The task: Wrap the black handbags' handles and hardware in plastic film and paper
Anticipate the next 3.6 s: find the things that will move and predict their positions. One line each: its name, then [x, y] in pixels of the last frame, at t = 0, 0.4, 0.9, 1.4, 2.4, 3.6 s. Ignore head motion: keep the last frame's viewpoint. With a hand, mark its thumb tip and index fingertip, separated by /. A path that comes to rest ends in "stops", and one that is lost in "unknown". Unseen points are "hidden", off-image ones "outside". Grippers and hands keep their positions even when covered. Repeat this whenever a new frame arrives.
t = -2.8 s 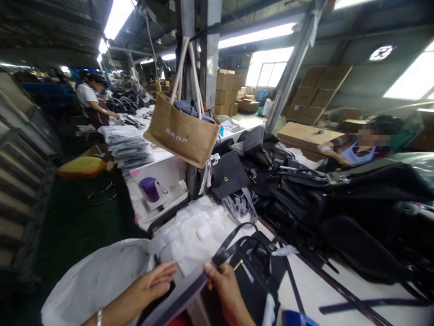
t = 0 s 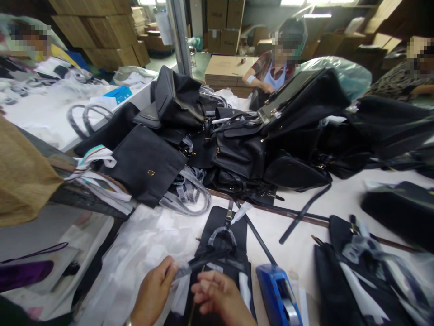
black backpack with gold zipper: [218, 267] [220, 269] [223, 267] [224, 261] [223, 258] [223, 256]
clear plastic strap sleeve: [184, 275] [189, 261] [204, 253] [213, 246] [200, 245] [211, 239]
right hand: [205, 272]/[200, 270] [203, 261]/[201, 264] [212, 257]/[210, 258] [218, 245]/[215, 247] [212, 238]/[208, 238] [221, 241]/[220, 241]

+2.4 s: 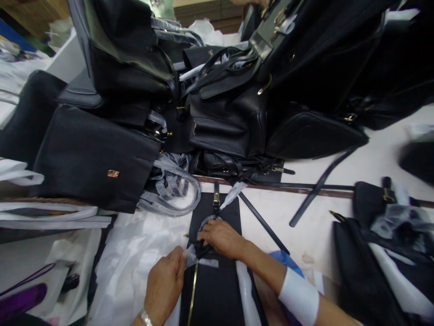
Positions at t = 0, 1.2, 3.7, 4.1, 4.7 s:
black backpack with gold zipper: [216, 281] [217, 277] [219, 212] [215, 235] [210, 275]
clear plastic strap sleeve: [191, 255] [204, 244] hidden hidden [202, 151]
left hand: [184, 257]/[185, 262] [198, 247]/[200, 252] unknown
right hand: [204, 244]/[200, 243] [218, 244]/[216, 243] unknown

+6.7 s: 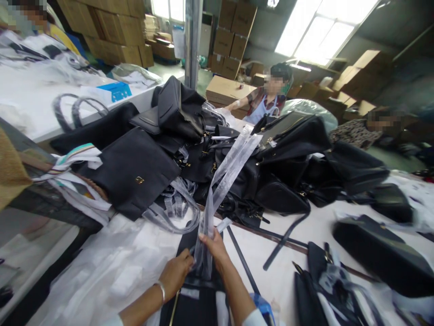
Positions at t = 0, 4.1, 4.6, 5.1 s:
black backpack with gold zipper: [194, 290] hidden outside outside
black backpack with gold buckles: hidden outside outside [192, 322]
left hand: [189, 270]/[193, 271] [317, 288]/[332, 292] [160, 298]/[165, 268] [173, 283]/[176, 267]

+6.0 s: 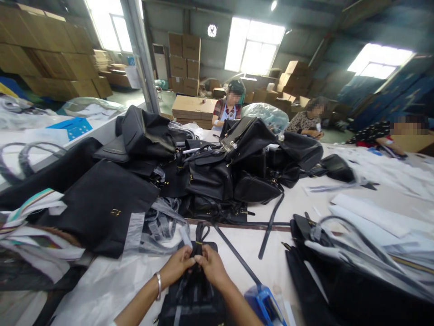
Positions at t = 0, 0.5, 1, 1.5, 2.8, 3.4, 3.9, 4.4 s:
black backpack with gold buckles: [193, 294] [194, 297] [195, 297] [195, 298] [197, 301] [208, 290] [209, 281] [211, 272]
left hand: [198, 260]/[195, 259] [197, 261]/[190, 262] [194, 258]/[189, 265] [191, 258]/[189, 265] [190, 255]/[193, 257] [151, 239]/[152, 241] unknown
right hand: [198, 259]/[199, 253] [197, 256]/[201, 258] [200, 259]/[200, 263] [201, 262]/[198, 264] [199, 263]/[196, 259] unknown

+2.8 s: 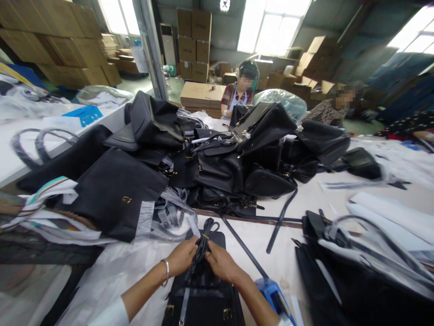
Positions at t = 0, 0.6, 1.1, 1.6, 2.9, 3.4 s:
black backpack with gold buckles: [203, 290] [214, 279] [215, 271] [218, 263] hidden [216, 249]
left hand: [197, 246]/[200, 247] [159, 228]/[161, 229] unknown

